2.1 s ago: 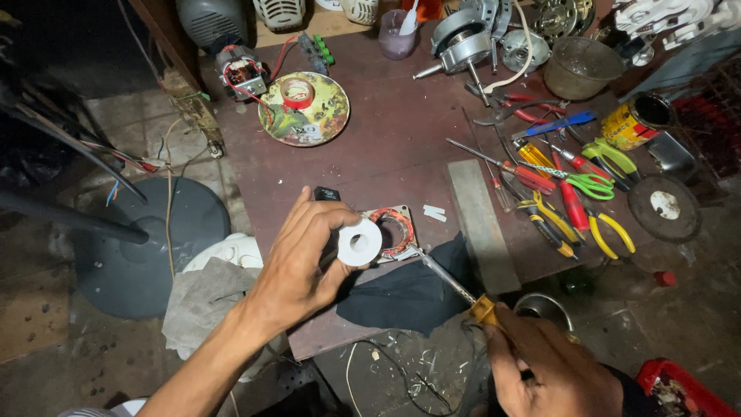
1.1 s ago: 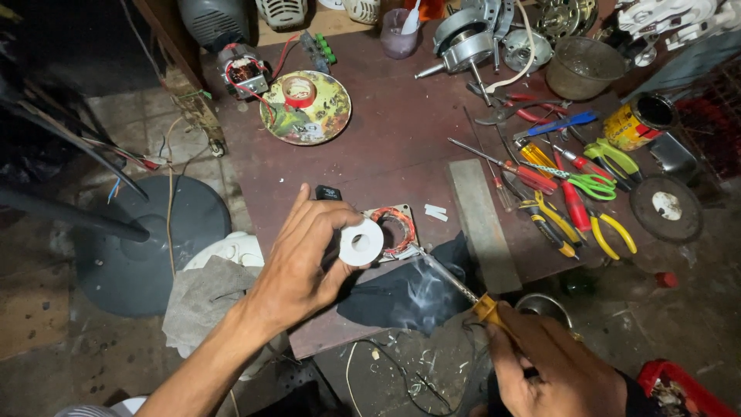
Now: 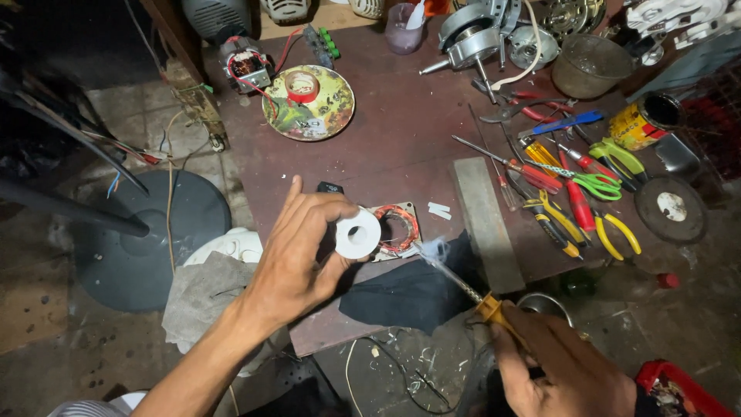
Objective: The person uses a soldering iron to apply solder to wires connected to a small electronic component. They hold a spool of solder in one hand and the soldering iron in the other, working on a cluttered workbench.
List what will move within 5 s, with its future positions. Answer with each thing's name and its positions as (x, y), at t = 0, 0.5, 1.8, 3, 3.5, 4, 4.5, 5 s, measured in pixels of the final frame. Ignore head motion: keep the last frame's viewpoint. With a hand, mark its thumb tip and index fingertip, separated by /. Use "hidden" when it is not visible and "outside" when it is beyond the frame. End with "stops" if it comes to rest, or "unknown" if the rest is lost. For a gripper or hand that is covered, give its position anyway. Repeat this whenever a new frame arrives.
right hand: (501, 320)/(503, 311) (506, 325)/(490, 325) (502, 315)/(505, 303) (503, 313)/(509, 301) (506, 313)/(508, 303) (499, 310)/(500, 300) (512, 315)/(488, 321) (525, 322)/(492, 324)

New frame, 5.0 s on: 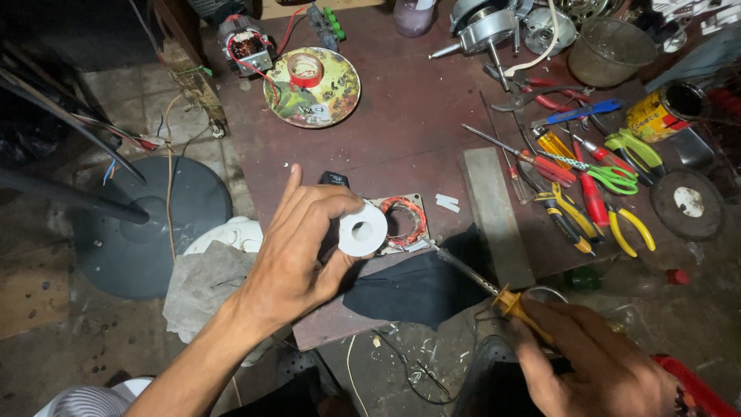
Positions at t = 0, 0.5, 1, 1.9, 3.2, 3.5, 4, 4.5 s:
right hand: (540, 323)/(505, 324) (525, 319)/(501, 316) (534, 313)/(506, 318) (529, 317)/(501, 317) (531, 312)/(502, 318) (539, 319)/(504, 325) (532, 317)/(500, 315) (527, 321)/(503, 326)

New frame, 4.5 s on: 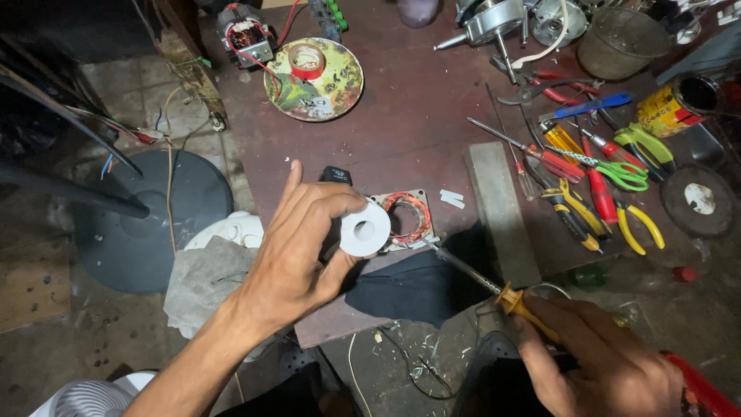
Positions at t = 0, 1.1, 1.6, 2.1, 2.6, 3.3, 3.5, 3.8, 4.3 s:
right hand: (535, 321)/(510, 327) (526, 314)/(524, 300) (538, 318)/(512, 324) (544, 316)/(509, 319) (530, 305)/(529, 296) (530, 310)/(534, 298) (527, 311)/(533, 299) (530, 312)/(531, 303) (532, 309)/(536, 291)

